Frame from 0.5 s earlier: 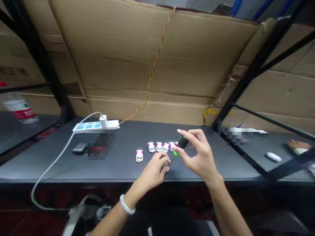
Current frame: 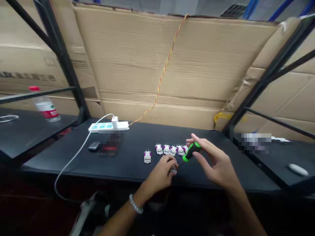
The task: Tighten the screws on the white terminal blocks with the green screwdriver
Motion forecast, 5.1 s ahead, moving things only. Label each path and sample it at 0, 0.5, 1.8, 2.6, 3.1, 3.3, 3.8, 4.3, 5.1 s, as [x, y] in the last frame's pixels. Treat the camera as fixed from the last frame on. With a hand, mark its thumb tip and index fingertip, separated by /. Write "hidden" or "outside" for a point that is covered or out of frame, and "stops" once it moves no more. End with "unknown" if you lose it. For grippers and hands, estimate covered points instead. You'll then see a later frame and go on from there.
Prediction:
green and black screwdriver: [188, 155] [191, 155] [189, 156] [189, 155] [188, 153] [189, 155] [220, 160] [219, 159] [223, 159]
white and purple terminal block: [173, 170] [174, 169] [176, 172] [177, 171] [177, 171] [177, 171] [150, 151] [145, 159] [147, 155]
left hand: [174, 172]/[180, 171] [174, 171]/[179, 170] [175, 171]/[179, 166] [175, 171]/[178, 166] [174, 171]/[178, 165] [174, 171]/[179, 166] [148, 152]/[152, 145] [144, 164]/[151, 151] [157, 154]/[161, 145]
right hand: [192, 152]/[190, 135] [193, 152]/[194, 135] [189, 150]/[188, 134] [189, 150]/[185, 133] [189, 148]/[184, 135] [192, 149]/[189, 137] [230, 156]/[232, 143] [226, 155]/[226, 143] [230, 156]/[232, 143]

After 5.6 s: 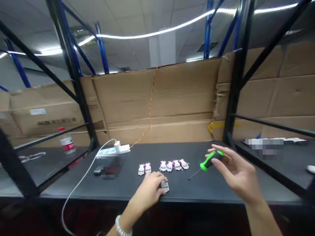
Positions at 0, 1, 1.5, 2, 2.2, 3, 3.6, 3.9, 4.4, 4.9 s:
green and black screwdriver: [206, 164] [209, 166] [208, 166] [207, 167] [205, 173] [174, 183] [176, 183] [177, 182] [177, 181] [185, 175]
left hand: [162, 192]/[168, 184] [158, 174]/[161, 176] [157, 175]/[160, 181] [155, 171]/[156, 174] [158, 174]/[158, 176] [159, 176]/[163, 183] [164, 177]/[163, 177] [165, 175]/[163, 175] [165, 176]/[165, 180] [164, 181]/[166, 185]
right hand: [212, 160]/[211, 147] [214, 161]/[212, 148] [212, 161]/[210, 149] [210, 162]/[208, 149] [208, 164]/[198, 152] [164, 180]/[163, 183] [166, 178]/[166, 183] [166, 177]/[166, 182] [166, 177]/[165, 180] [174, 172]/[172, 172]

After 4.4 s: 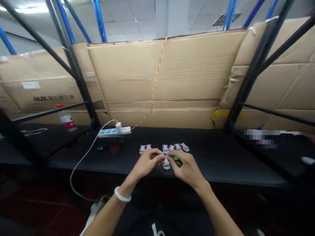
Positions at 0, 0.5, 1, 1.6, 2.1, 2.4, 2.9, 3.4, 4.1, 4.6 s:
green and black screwdriver: [178, 161] [186, 157] [189, 156] [197, 156] [184, 148] [181, 148] [175, 148] [170, 146] stops
left hand: [166, 157]/[165, 160] [164, 160]/[166, 164] [164, 164]/[167, 168] [165, 166]/[167, 169] [165, 167]/[168, 167] [166, 167]/[168, 167] [166, 167]/[170, 165] stops
right hand: [168, 157]/[166, 160] [175, 153]/[173, 154] [178, 151]/[176, 152] [198, 148]/[194, 138] [186, 144]/[189, 131] [183, 144]/[186, 132] [174, 145]/[175, 132] [171, 142]/[167, 128] stops

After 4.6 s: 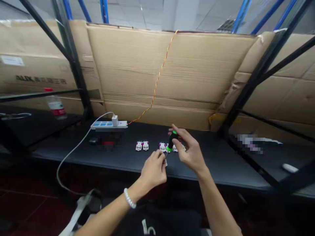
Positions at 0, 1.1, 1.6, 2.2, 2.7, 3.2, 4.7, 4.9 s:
right hand: [173, 139]/[170, 126] [171, 142]/[167, 127] [170, 142]/[168, 128] [170, 143]/[166, 128] [168, 142]/[166, 130] [172, 143]/[168, 128] [171, 144]/[166, 131] [170, 143]/[166, 130]

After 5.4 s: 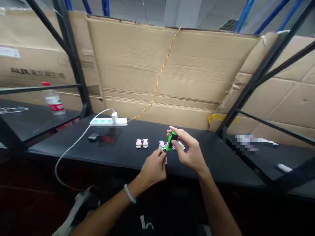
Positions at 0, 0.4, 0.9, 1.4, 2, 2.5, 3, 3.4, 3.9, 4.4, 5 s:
green and black screwdriver: [169, 145] [172, 145] [199, 149] [198, 149] [198, 150] [198, 150] [195, 150] [191, 149] [184, 149] [181, 148] [173, 142]
left hand: [164, 162]/[167, 162] [164, 161]/[167, 162] [152, 150]/[155, 152] [156, 150]/[159, 154] [162, 159]/[166, 164] [161, 159]/[166, 164] [161, 160]/[166, 162] [163, 160]/[167, 162] [163, 161]/[168, 161] [163, 161]/[169, 162] [163, 164]/[168, 160]
right hand: [172, 140]/[168, 127] [174, 139]/[173, 128] [207, 144]/[211, 133] [204, 145]/[209, 134] [204, 146]/[208, 135] [203, 146]/[207, 135] [199, 147]/[204, 135] [195, 147]/[200, 135] [189, 147]/[193, 134] [182, 145]/[185, 131] [171, 137]/[171, 126]

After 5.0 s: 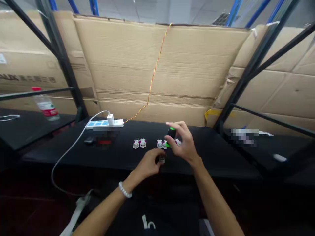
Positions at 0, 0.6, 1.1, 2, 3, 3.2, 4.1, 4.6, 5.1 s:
right hand: [167, 135]/[166, 124] [166, 131]/[164, 117] [167, 133]/[166, 120] [170, 134]/[168, 120] [170, 134]/[167, 121] [169, 135]/[167, 123] [170, 135]/[166, 123] [167, 135]/[166, 125] [167, 135]/[167, 127]

